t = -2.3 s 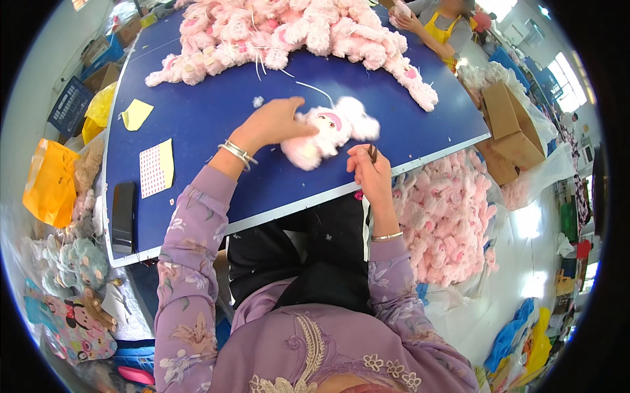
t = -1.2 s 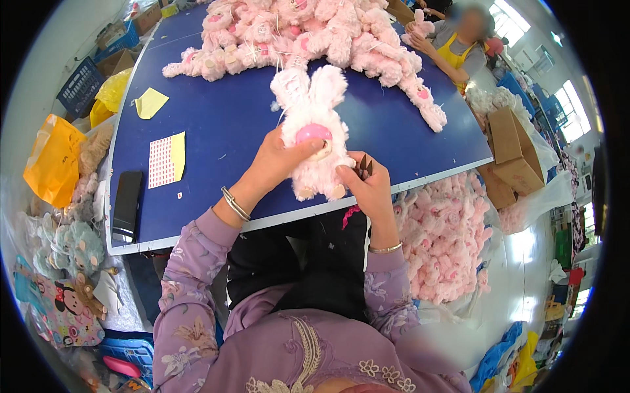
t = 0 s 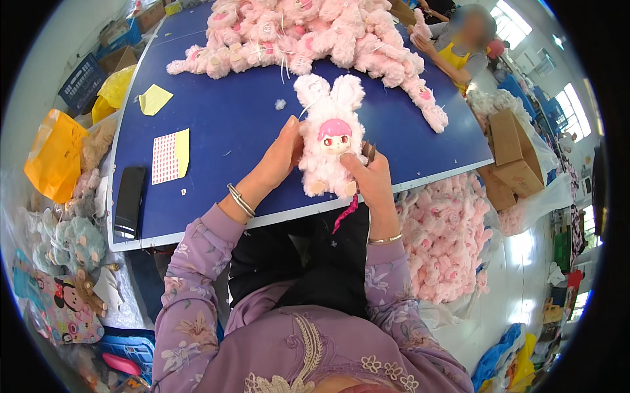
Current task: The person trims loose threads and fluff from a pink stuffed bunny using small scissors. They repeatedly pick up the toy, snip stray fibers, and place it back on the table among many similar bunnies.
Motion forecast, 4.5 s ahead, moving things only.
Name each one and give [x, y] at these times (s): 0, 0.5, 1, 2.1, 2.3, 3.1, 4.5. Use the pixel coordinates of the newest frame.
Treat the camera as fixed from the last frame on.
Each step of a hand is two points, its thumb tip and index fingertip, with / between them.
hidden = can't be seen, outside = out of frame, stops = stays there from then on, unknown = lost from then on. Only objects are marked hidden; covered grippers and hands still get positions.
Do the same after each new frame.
small scissors with pink cord: [369, 153] [377, 162] [373, 165] [375, 168] [391, 155] [349, 103] [395, 89]
pink plush bunny: [331, 142] [347, 134] [345, 138] [332, 152] [320, 136] [313, 135] [311, 154]
left hand: [296, 117]/[326, 124] [335, 165]/[335, 143] [334, 175]/[335, 142] [307, 107]/[309, 113] [302, 99]/[305, 109] [307, 104]/[312, 109] [295, 101]/[307, 109]
right hand: [343, 155]/[344, 144] [356, 157]/[354, 151] [351, 164]/[351, 154] [352, 174]/[355, 167] [367, 148]/[373, 141] [324, 110]/[328, 102] [362, 90]/[360, 103]

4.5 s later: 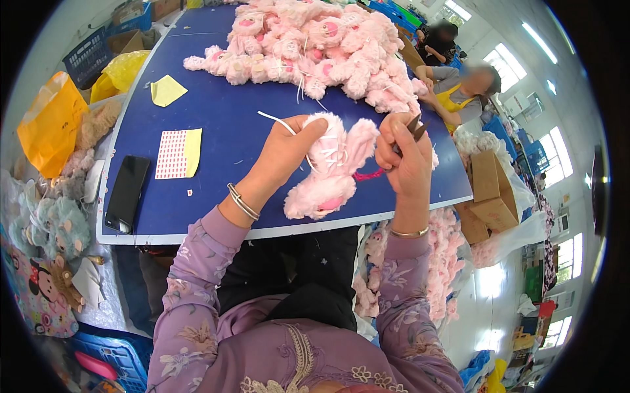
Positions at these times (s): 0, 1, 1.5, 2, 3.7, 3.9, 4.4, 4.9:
small scissors with pink cord: [413, 131] [347, 135] [389, 165] [372, 161] [287, 130] [247, 137] [213, 148] [335, 164]
left hand: [323, 125]/[330, 134] [321, 121]/[330, 129] [317, 119]/[327, 126] [303, 112]/[320, 121] [265, 41]/[267, 30] [280, 54]/[282, 42] [296, 73]/[288, 62] [296, 98]/[289, 85]
right hand: [387, 126]/[382, 137] [342, 141]/[353, 146] [390, 143]/[377, 151] [356, 151]/[352, 153] [282, 129]/[281, 129] [241, 139]/[243, 136] [214, 152]/[218, 154] [327, 161]/[314, 168]

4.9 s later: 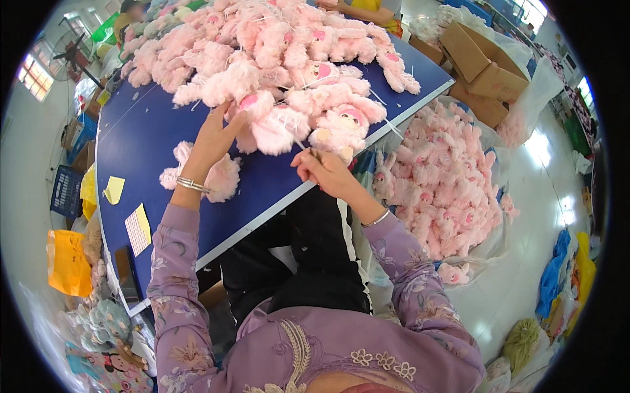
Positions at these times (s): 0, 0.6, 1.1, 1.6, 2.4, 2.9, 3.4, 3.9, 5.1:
small scissors with pink cord: [314, 154] [361, 139] [348, 212] hidden hidden [314, 200] [321, 197] [340, 181] [319, 212]
pink plush bunny: [343, 126] [342, 126] [298, 181] [289, 210] [285, 197] [261, 188] [264, 189] hidden hidden
pink plush bunny: [211, 175] [211, 175] [211, 175] [211, 175] [211, 175] [211, 175] [211, 175] [198, 158] [270, 212]
pink plush bunny: [271, 123] [255, 121] stops
left hand: [241, 116]/[229, 106] [246, 181]/[241, 160] [287, 205]/[292, 184] [297, 240]/[294, 201] [274, 216]/[282, 197] [247, 203]/[263, 190] [265, 209]/[269, 184] [229, 170]/[226, 160] [260, 241]/[263, 226]
right hand: [304, 157]/[298, 169] [335, 147]/[360, 134] [326, 218]/[337, 214] [300, 215]/[305, 180] [323, 163]/[301, 170] [290, 206]/[291, 199] [299, 202]/[300, 198] [321, 178]/[311, 170] [299, 222]/[297, 218]

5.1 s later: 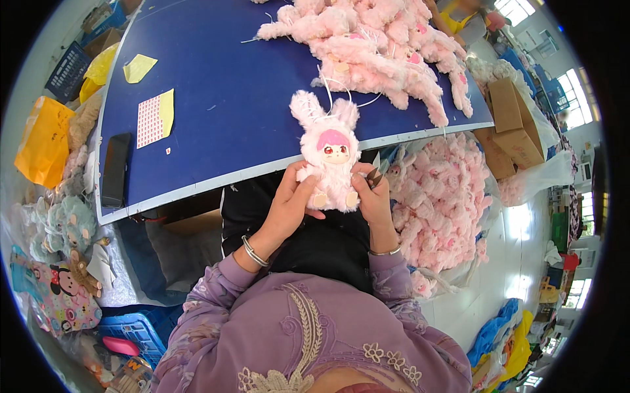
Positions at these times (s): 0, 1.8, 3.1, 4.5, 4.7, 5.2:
small scissors with pink cord: [375, 175] [491, 178] hidden hidden hidden hidden
pink plush bunny: [330, 155] [516, 114] hidden hidden hidden hidden
pink plush bunny: [359, 67] [359, 67] [274, 121] [321, 182] [324, 183] [338, 171]
left hand: [314, 180]/[316, 167] [308, 145]/[319, 136] [265, 121]/[266, 107] [321, 136]/[321, 123] [311, 122]/[316, 120] [299, 103]/[315, 112]
right hand: [352, 177]/[350, 172] [494, 156]/[490, 141] [349, 137]/[346, 126] [335, 211]/[321, 188] [338, 213]/[325, 192] [345, 201]/[336, 170]

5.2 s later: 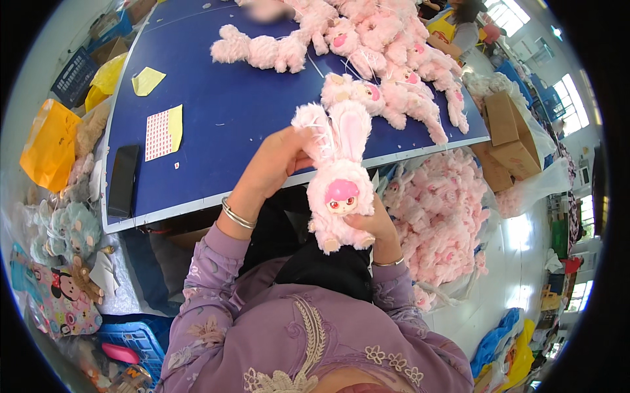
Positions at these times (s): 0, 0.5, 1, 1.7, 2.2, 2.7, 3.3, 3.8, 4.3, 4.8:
small scissors with pink cord: hidden hidden [373, 156] [364, 147] [359, 157] [369, 167] [370, 172] [368, 177] hidden hidden
pink plush bunny: [340, 189] [461, 166] hidden hidden hidden hidden hidden hidden hidden hidden
pink plush bunny: [360, 95] [360, 95] [363, 97] [342, 118] [318, 129] [322, 141] [329, 147] [328, 150] [340, 150] [335, 156]
left hand: [305, 124]/[319, 132] [334, 128]/[331, 110] [348, 97]/[337, 77] [332, 135]/[322, 120] [307, 156]/[306, 133] [305, 168]/[303, 138] [314, 168]/[307, 134] [320, 168]/[314, 137] [325, 165]/[319, 139] [326, 175]/[322, 143]
right hand: [346, 217]/[338, 188] [469, 200]/[459, 162] [366, 147]/[356, 143] [338, 146]/[349, 123] [340, 157]/[344, 150] [346, 163]/[345, 153] [345, 168]/[353, 165] [346, 175]/[355, 167] [355, 174]/[362, 169] [350, 177]/[356, 169]

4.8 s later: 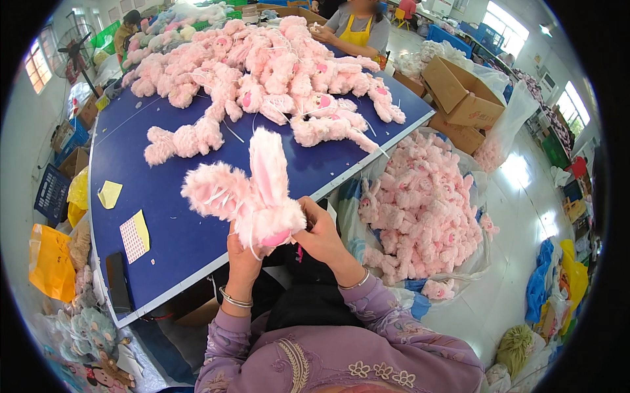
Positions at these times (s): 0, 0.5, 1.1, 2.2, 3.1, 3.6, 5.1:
left hand: [263, 234]/[252, 207] [264, 235]/[252, 207] [264, 236]/[255, 208] [266, 238]/[260, 209] [278, 238]/[268, 212] [278, 240]/[268, 213] [269, 236]/[258, 215]
right hand: [285, 227]/[289, 217] [285, 227]/[287, 218] [287, 228]/[289, 218] [288, 225]/[289, 216] [290, 236]/[288, 227] stops

